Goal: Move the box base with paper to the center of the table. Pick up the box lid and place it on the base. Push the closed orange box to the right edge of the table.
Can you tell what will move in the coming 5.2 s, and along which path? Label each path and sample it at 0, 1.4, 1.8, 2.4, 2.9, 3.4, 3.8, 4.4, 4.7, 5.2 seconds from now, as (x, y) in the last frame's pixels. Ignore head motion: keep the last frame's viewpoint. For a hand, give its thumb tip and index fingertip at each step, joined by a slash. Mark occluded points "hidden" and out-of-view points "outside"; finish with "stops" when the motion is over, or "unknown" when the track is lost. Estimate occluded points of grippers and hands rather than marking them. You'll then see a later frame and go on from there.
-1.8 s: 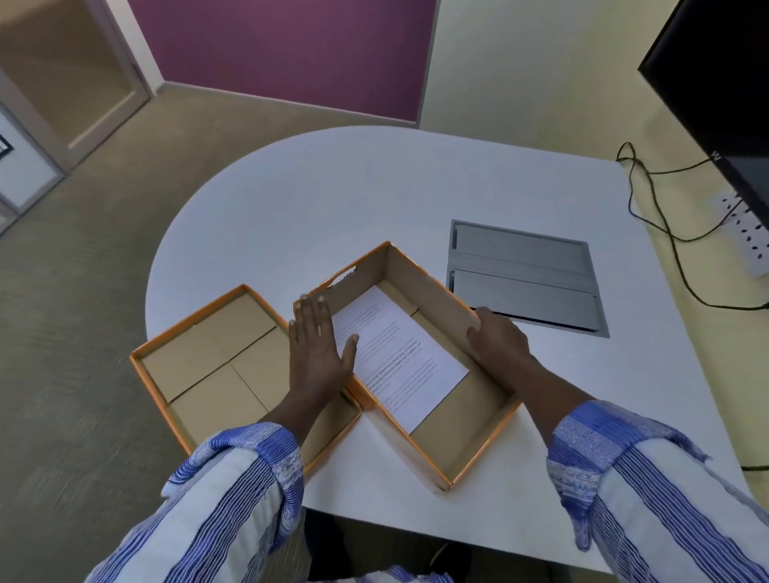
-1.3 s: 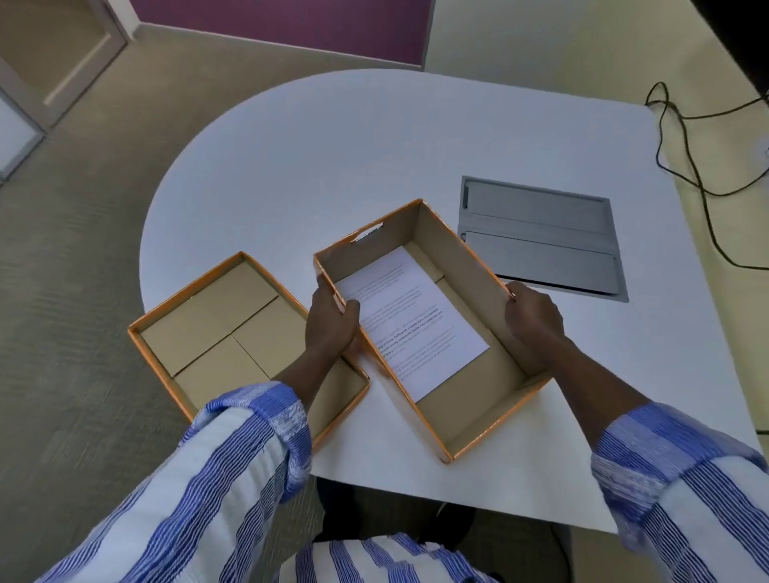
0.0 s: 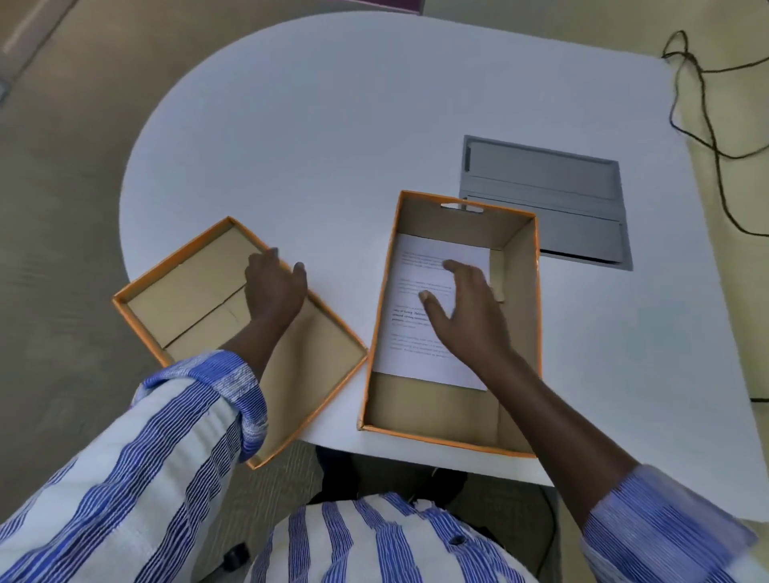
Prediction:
glossy orange box lid: (240, 334) (224, 245) (230, 235) (423, 257) (447, 300) (440, 305) (434, 304) (426, 305) (438, 322) (445, 351)
left hand: (298, 266)/(275, 256) (196, 188)/(152, 173) (177, 195)/(176, 215) (324, 185)/(325, 210) (375, 208)/(355, 232) (371, 174)/(352, 180) (374, 183)/(360, 192) (375, 340)/(341, 328) (376, 388)/(336, 393) (367, 400)/(330, 424)
right hand: (425, 291)/(446, 262) (226, 254)/(233, 251) (224, 206)/(230, 204) (511, 261)/(498, 259) (507, 304)/(505, 308) (504, 309)/(506, 307) (500, 312)/(504, 310) (502, 375)/(501, 367) (499, 389)/(502, 366) (491, 399)/(491, 374)

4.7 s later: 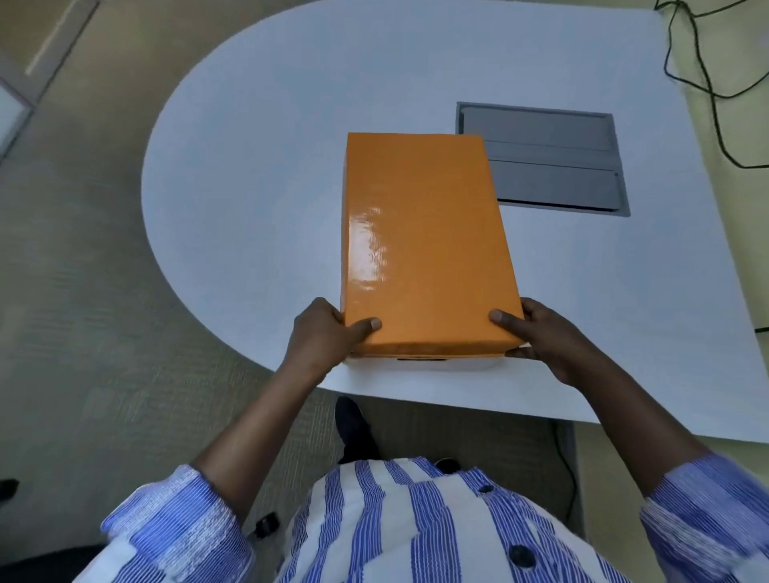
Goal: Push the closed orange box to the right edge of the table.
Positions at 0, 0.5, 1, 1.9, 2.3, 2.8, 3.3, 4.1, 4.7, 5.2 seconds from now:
orange cardboard box base with paper: (425, 258) (425, 258) (425, 258) (425, 258) (425, 258) (412, 260) (436, 236) (601, 199) (728, 271) (752, 295)
glossy orange box lid: (427, 240) (424, 252) (424, 255) (419, 260) (416, 263) (413, 259) (432, 235) (592, 196) (720, 267) (745, 292)
left hand: (379, 318)/(342, 325) (371, 328)/(339, 352) (382, 345)/(350, 351) (397, 187)/(361, 153) (392, 188)/(361, 155) (329, 212)/(371, 235) (358, 188)/(387, 202) (529, 150)/(505, 167) (650, 225)/(629, 238) (681, 248)/(664, 260)
right hand: (492, 311)/(498, 299) (485, 320)/(488, 306) (474, 346)/(484, 311) (425, 192)/(458, 159) (425, 196)/(458, 162) (485, 219)/(471, 241) (503, 192)/(485, 217) (641, 251)/(650, 195) (745, 312)/(768, 270) (760, 333)/outside

